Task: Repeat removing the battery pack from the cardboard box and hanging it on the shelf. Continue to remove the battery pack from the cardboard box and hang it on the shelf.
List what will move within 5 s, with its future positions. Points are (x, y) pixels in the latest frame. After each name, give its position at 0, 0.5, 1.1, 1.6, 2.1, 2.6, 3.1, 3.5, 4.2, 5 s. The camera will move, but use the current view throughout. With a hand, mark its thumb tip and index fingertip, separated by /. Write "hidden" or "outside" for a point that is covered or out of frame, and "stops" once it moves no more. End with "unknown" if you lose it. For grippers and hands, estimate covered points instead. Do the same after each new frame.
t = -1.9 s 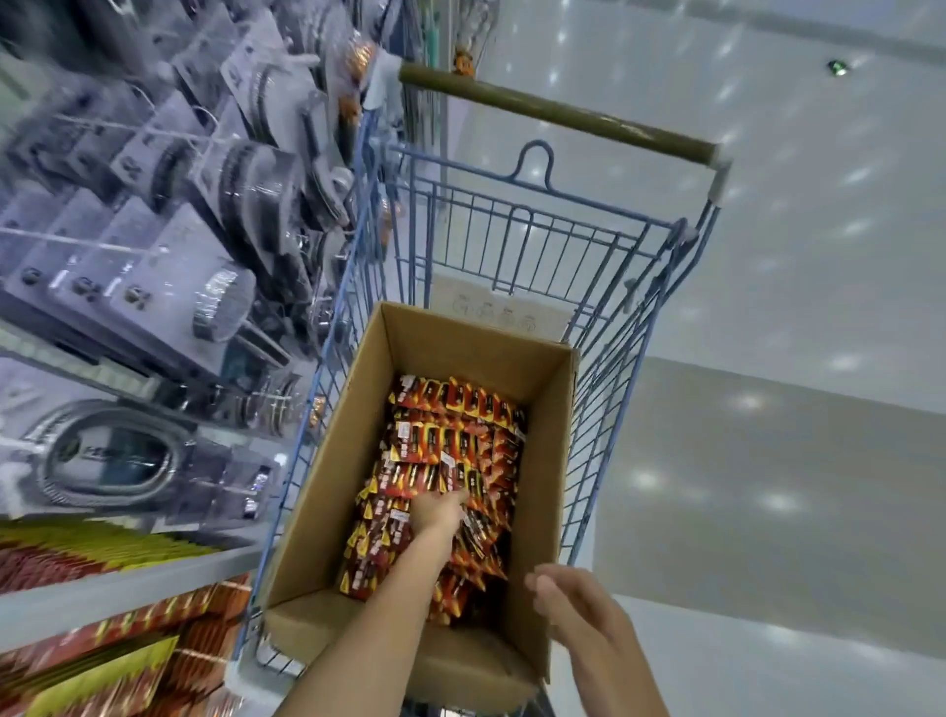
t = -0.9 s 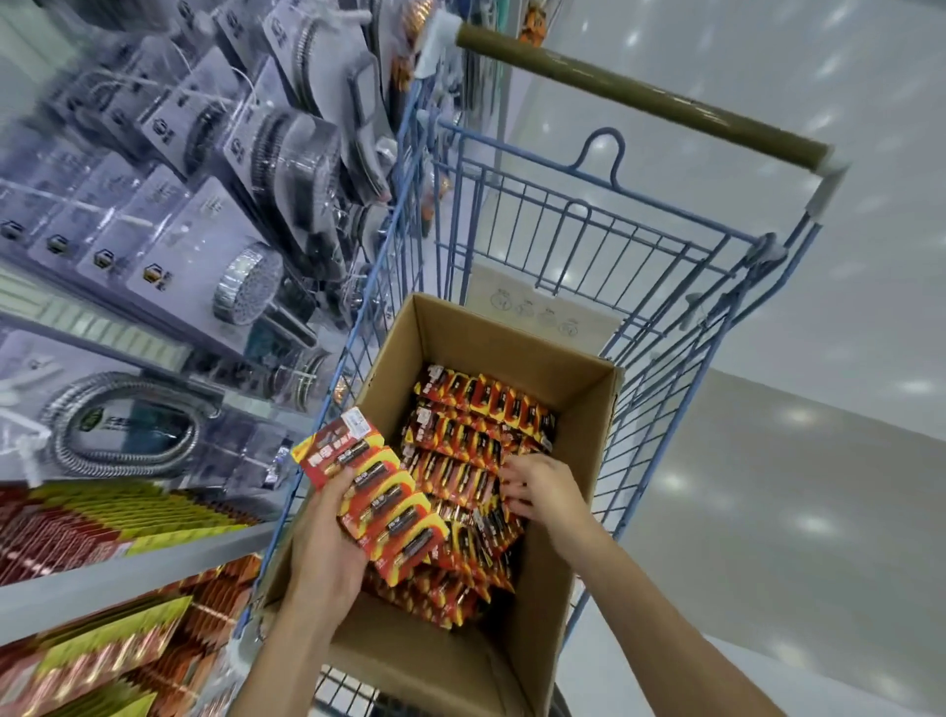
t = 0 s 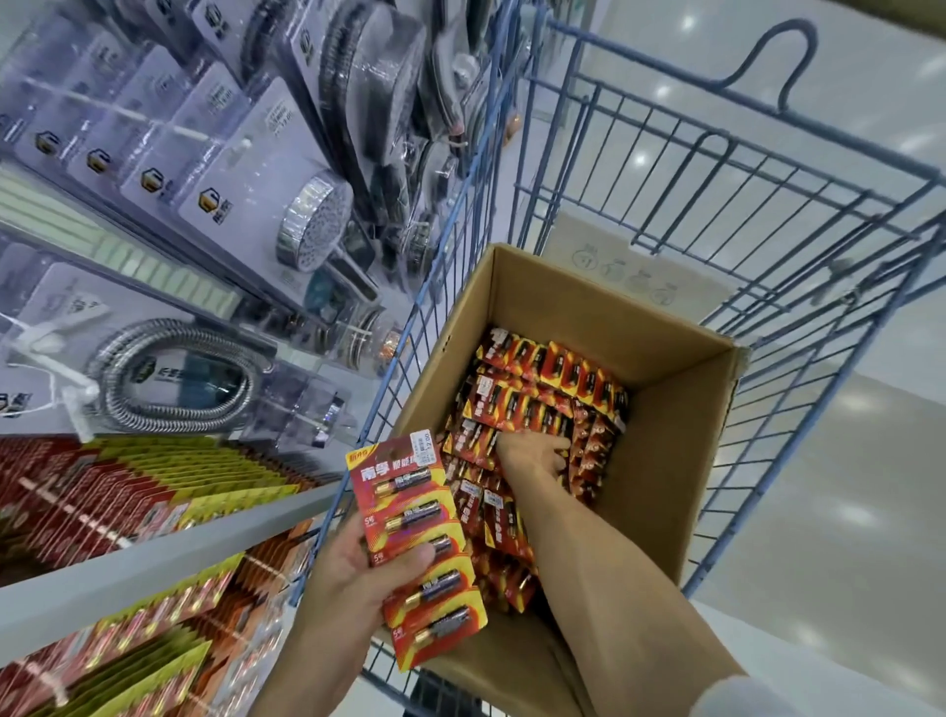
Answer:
red and yellow battery pack: (417, 550) (414, 542) (404, 565) (369, 597) outside hidden hidden hidden hidden hidden
red and yellow battery pack: (514, 411) (510, 433) (501, 440) (547, 434) (557, 547) outside hidden hidden hidden hidden
left hand: (451, 555)/(419, 509) (435, 548)/(416, 503) (441, 577)/(413, 527) (382, 600)/(381, 540) outside/(280, 715) unknown
right hand: (496, 432)/(554, 439) (487, 468)/(501, 415) (488, 459)/(531, 414) (526, 430)/(539, 419) (570, 685)/(563, 590) unknown

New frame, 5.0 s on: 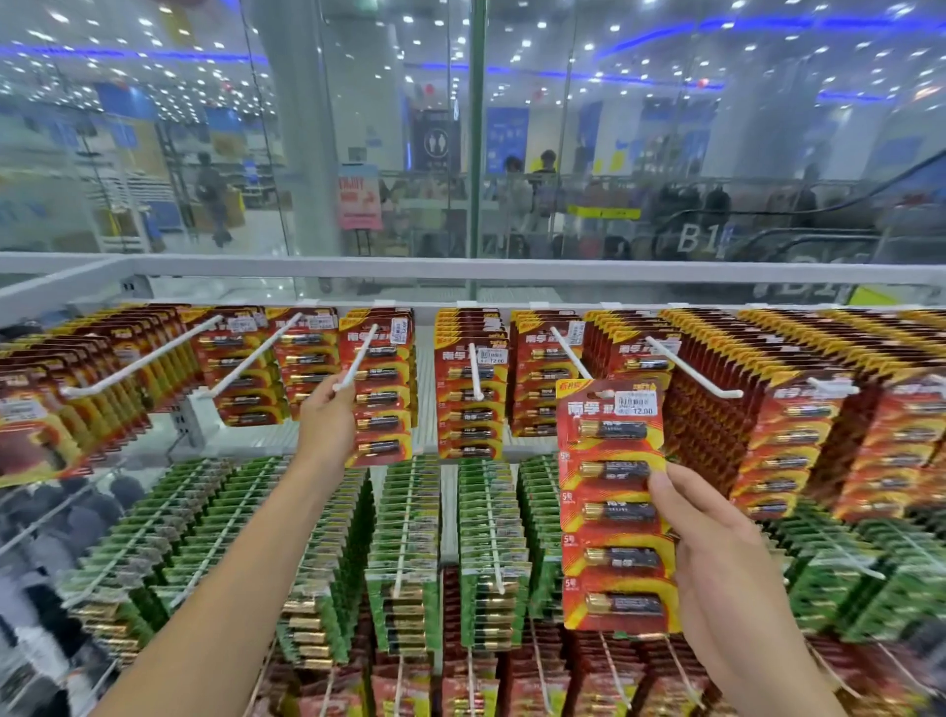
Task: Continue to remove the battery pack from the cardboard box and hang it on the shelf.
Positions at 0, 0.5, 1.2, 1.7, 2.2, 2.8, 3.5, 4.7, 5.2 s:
red and yellow battery pack: (377, 392) (381, 386) (383, 364) stops
red and yellow battery pack: (615, 506) (562, 400) (548, 384) stops
left hand: (349, 378)/(370, 376) (356, 376)/(367, 381) (353, 475)/(368, 470) outside outside outside outside unknown
right hand: (646, 471)/(622, 462) (584, 387)/(567, 391) (621, 457)/(615, 449) outside outside outside outside unknown

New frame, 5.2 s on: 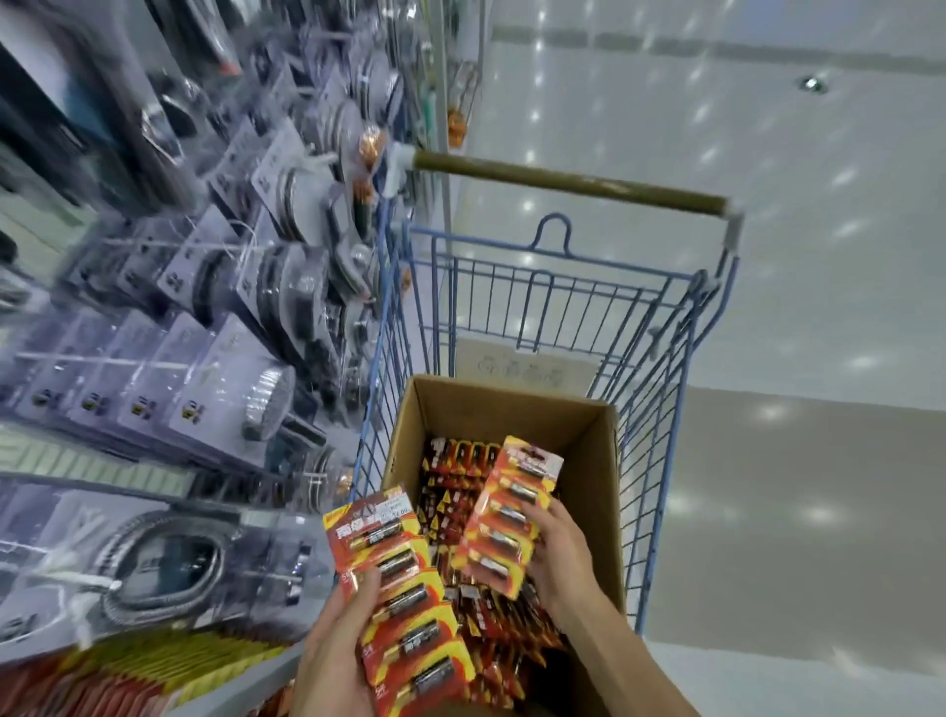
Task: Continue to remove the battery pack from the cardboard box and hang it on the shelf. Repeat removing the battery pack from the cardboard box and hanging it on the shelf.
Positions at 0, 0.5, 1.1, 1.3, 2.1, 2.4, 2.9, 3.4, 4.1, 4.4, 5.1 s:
red and yellow battery pack: (399, 603) outside hidden hidden hidden hidden hidden hidden hidden hidden hidden
red and yellow battery pack: (507, 514) outside hidden hidden hidden hidden hidden hidden hidden hidden hidden
left hand: (387, 566)/(393, 548) outside unknown
right hand: (519, 508)/(517, 495) outside unknown

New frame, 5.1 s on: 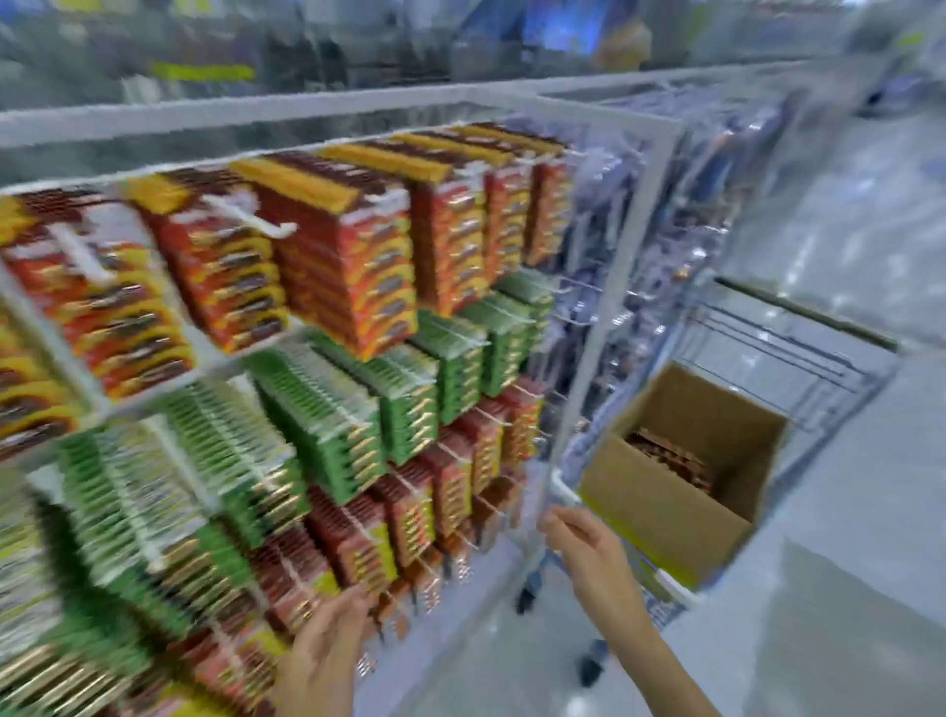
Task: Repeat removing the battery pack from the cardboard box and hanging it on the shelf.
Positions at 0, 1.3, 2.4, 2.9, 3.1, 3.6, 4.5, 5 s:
red and yellow battery pack: hidden (724, 378) (681, 436) (685, 414) (681, 407) (676, 404) (676, 409) (691, 390)
red and yellow battery pack: hidden hidden hidden (690, 434) (690, 434) (674, 447) (673, 431) (750, 398)
left hand: (367, 601)/(375, 591) (695, 397)/(704, 396) (681, 431)/(668, 441) (674, 422)/(668, 422) (672, 414)/(660, 416) (671, 420)/(662, 420) (666, 422)/(658, 418) (682, 390)/(671, 394)
right hand: (543, 518)/(535, 526) (787, 438)/(780, 439) (753, 454)/(752, 452) (716, 435)/(712, 439) (689, 445)/(692, 447) (670, 455)/(689, 454) (670, 437)/(679, 446) (745, 414)/(751, 412)

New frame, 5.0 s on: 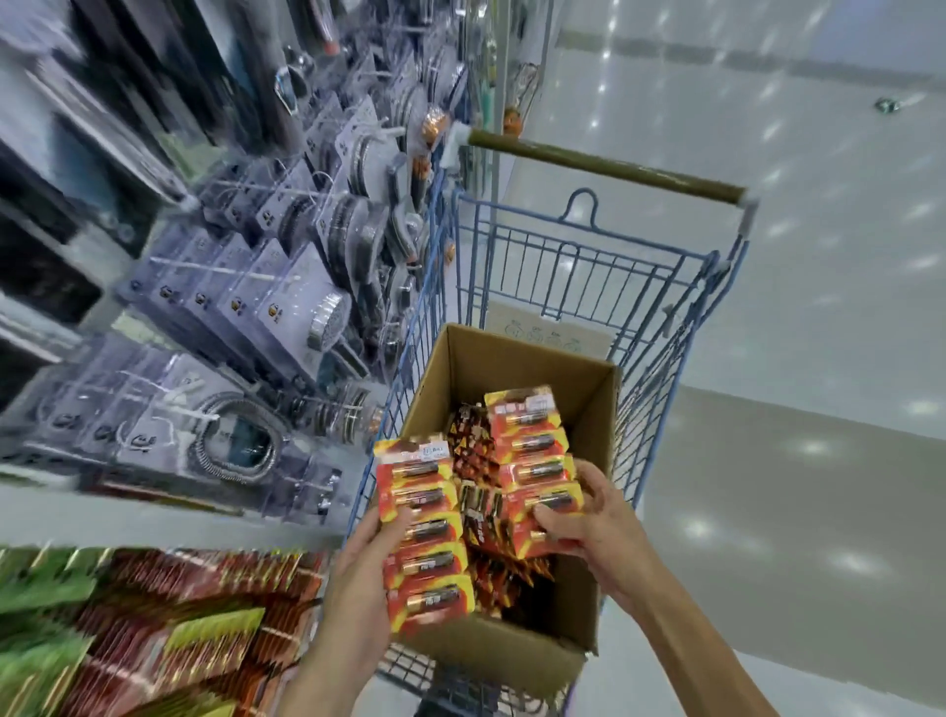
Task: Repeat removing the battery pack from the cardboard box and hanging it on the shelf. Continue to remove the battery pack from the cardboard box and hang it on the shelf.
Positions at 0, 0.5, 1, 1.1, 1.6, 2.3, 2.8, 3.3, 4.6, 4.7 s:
red and yellow battery pack: (423, 532) outside hidden hidden hidden hidden hidden hidden hidden hidden
red and yellow battery pack: (534, 473) (527, 686) outside hidden hidden hidden hidden hidden hidden hidden
left hand: (417, 514)/(413, 496) outside unknown
right hand: (530, 518)/(546, 471) outside/(523, 662) unknown

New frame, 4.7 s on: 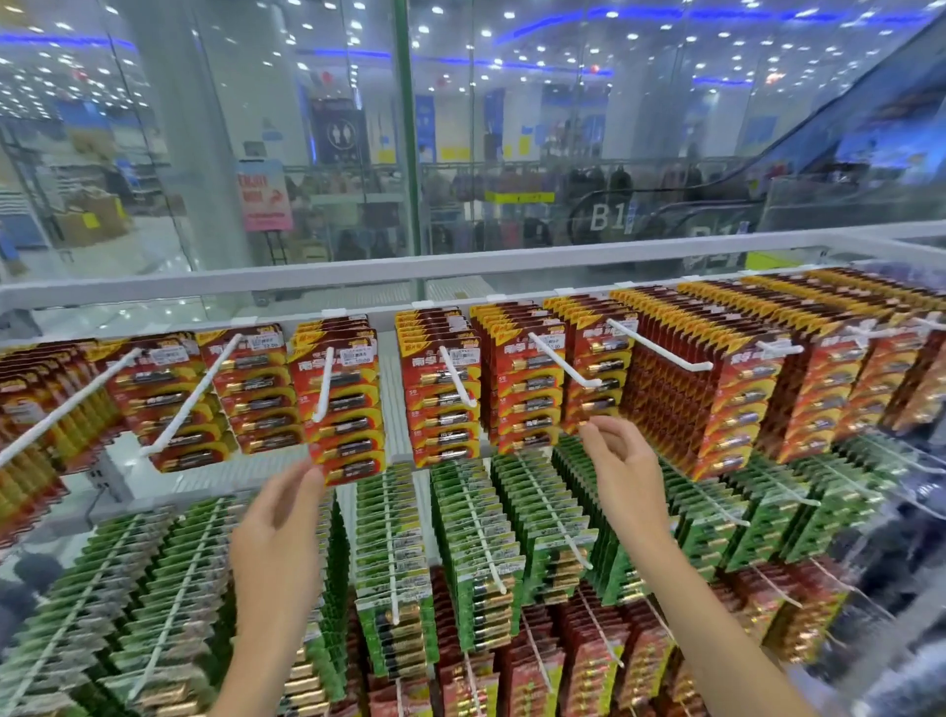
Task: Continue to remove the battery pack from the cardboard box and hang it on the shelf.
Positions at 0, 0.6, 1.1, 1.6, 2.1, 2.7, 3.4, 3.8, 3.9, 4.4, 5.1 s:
left hand: (326, 473)/(331, 461) (705, 712)/outside outside outside outside outside outside outside outside outside outside
right hand: (593, 427)/(588, 423) outside outside outside outside outside outside outside outside outside outside

